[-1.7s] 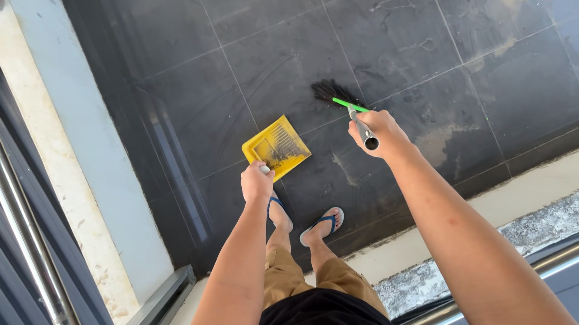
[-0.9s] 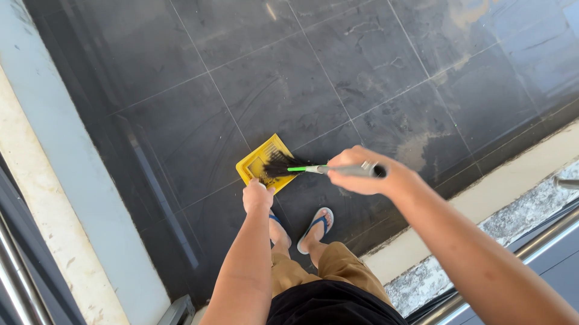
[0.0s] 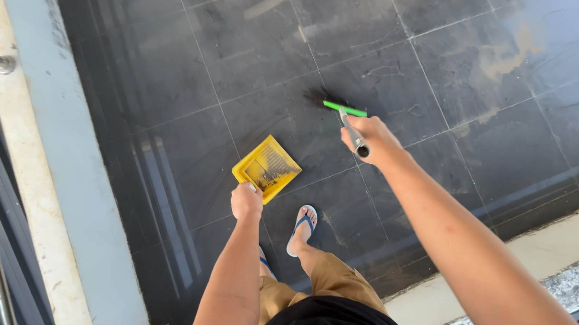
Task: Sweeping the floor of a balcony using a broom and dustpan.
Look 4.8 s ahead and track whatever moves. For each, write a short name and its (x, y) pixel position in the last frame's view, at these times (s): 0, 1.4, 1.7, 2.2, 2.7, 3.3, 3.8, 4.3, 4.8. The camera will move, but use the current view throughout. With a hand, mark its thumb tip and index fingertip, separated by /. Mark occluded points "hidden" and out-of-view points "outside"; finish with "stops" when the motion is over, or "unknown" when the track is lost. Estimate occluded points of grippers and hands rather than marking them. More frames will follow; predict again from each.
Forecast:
broom with green head, black bristles and metal handle: (344, 116) (322, 159) (317, 148) (291, 194) (260, 258) (300, 236) (294, 248) (219, 163) (230, 151)
yellow dustpan with long white handle: (266, 170) (267, 184) (261, 200) (262, 200) (258, 200) (265, 209) stops
left hand: (258, 189)/(250, 186) (253, 208)/(243, 203) (244, 218)/(234, 213) (243, 223)/(234, 220) (246, 234)/(231, 225) (315, 241)/(311, 213) (304, 208)/(303, 197) (255, 159)/(255, 151) (262, 176)/(267, 163)
right hand: (340, 131)/(346, 133) (339, 146)/(348, 156) (317, 153)/(328, 160) (286, 217)/(300, 220) (263, 283)/(277, 284) (291, 270)/(284, 263) (255, 268)/(261, 268) (169, 143)/(185, 174) (151, 143)/(164, 163)

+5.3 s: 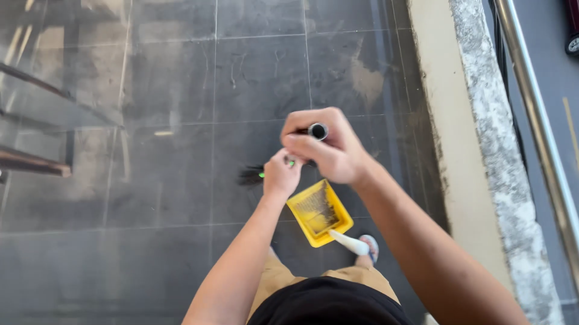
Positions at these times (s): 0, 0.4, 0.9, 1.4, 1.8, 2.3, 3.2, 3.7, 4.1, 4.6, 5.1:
broom with green head, black bristles and metal handle: (294, 158) (258, 136) (276, 91) (362, 35) (412, 4) outside (436, 29) (429, 27) (433, 93) (432, 107) (388, 65)
left hand: (301, 151)/(295, 152) (279, 144)/(275, 146) (292, 106)/(289, 106) (360, 66)/(351, 65) (396, 43)/(395, 36) outside (415, 62)/(412, 65) (410, 53)/(407, 52) (410, 113)/(409, 114) (407, 130)/(403, 129) (375, 93)/(374, 94)
right hand: (290, 134)/(292, 145) (244, 94)/(244, 108) (275, 42)/(272, 58) outside outside outside outside outside/(450, 7) (502, 71)/(466, 79) (514, 96)/(468, 100) (436, 28)/(401, 45)

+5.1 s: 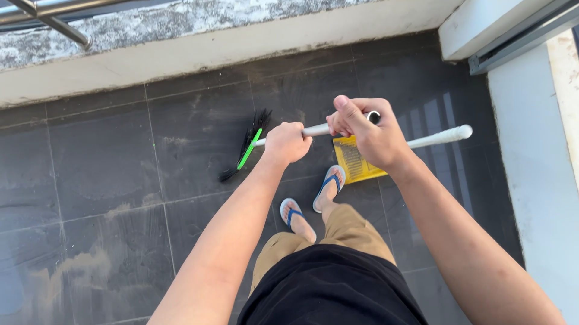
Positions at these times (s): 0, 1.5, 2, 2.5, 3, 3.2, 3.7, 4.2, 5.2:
broom with green head, black bristles and metal handle: (308, 132) (386, 116) (368, 115) (398, 131) (392, 158) (388, 162) (390, 157) (394, 151) (375, 164)
left hand: (308, 137)/(302, 137) (372, 129)/(369, 128) (351, 122)/(344, 123) (377, 139)/(374, 138) (375, 159)/(372, 156) (373, 162)/(370, 158) (373, 159)/(369, 155) (375, 154)/(370, 151) (363, 162)/(360, 158)
right hand: (339, 97)/(346, 133) (444, 54)/(438, 101) (423, 75)/(412, 111) (469, 80)/(459, 125) (453, 126)/(446, 166) (447, 132)/(444, 171) (446, 124)/(446, 164) (453, 116)/(454, 155) (416, 145)/(425, 176)

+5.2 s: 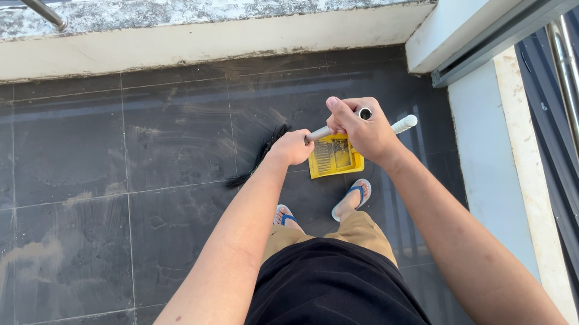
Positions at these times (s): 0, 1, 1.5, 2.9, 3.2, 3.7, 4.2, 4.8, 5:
broom with green head, black bristles and metal handle: (313, 136) (341, 121) (351, 100) (352, 112) (336, 110) (339, 115) (387, 101) (388, 89) (365, 102)
left hand: (312, 143)/(310, 141) (326, 132)/(322, 131) (331, 120)/(330, 119) (335, 126)/(337, 124) (317, 125)/(318, 123) (321, 129)/(320, 129) (368, 118)/(364, 118) (361, 106)/(359, 107) (342, 118)/(338, 119)
right hand: (330, 100)/(341, 133) (370, 86)/(370, 108) (391, 46)/(391, 81) (404, 73)/(412, 96) (389, 68)/(394, 92) (378, 58)/(388, 88) (442, 31)/(441, 65) (458, 10)/(453, 54) (421, 30)/(414, 70)

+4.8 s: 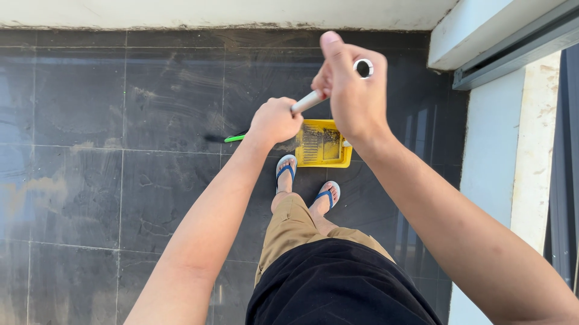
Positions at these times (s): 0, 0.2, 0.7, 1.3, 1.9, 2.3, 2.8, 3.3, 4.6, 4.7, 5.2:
broom with green head, black bristles and metal handle: (300, 107) (278, 116) (285, 128) (297, 112) (237, 147) (224, 161) (219, 163) (232, 161) (292, 108) (298, 108) (332, 81)
left hand: (297, 115)/(299, 114) (277, 124)/(278, 123) (286, 136)/(286, 136) (292, 123)/(293, 121) (250, 148)/(252, 150) (242, 162)/(244, 162) (236, 162)/(239, 164) (247, 162)/(248, 158) (295, 117)/(290, 120) (299, 117)/(295, 119) (328, 92)/(325, 93)
right hand: (330, 37)/(333, 89) (293, 54)/(295, 99) (292, 63)/(296, 107) (310, 52)/(316, 93) (203, 122)/(227, 146) (184, 139)/(209, 162) (176, 144)/(195, 165) (214, 122)/(229, 148) (309, 85)/(310, 97) (313, 83)/(315, 97) (347, 32)/(363, 64)

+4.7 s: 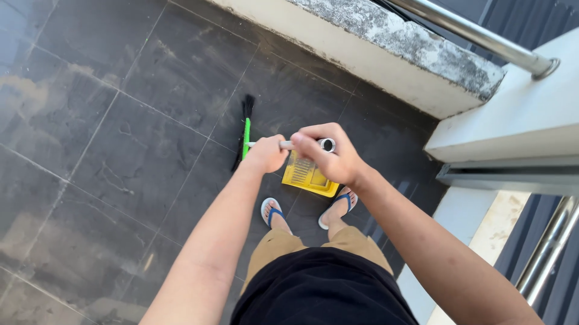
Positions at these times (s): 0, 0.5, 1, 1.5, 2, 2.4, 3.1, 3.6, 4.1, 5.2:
broom with green head, black bristles and metal handle: (284, 145) (322, 138) (339, 121) (336, 137) (354, 128) (320, 137) (370, 128) (343, 118) (375, 107) (300, 113)
left hand: (286, 149)/(282, 148) (319, 140)/(317, 140) (332, 128)/(327, 128) (332, 141)/(330, 140) (345, 134)/(340, 133) (319, 137)/(316, 137) (359, 135)/(356, 134) (335, 122)/(331, 124) (363, 115)/(355, 115) (308, 116)/(304, 115)
right hand: (298, 140)/(296, 150) (342, 116)/(345, 145) (370, 85)/(369, 118) (359, 122)/(368, 147) (393, 104)/(396, 135) (340, 131)/(333, 146) (400, 112)/(403, 137) (369, 98)/(364, 120) (417, 68)/(410, 105) (295, 87)/(303, 111)

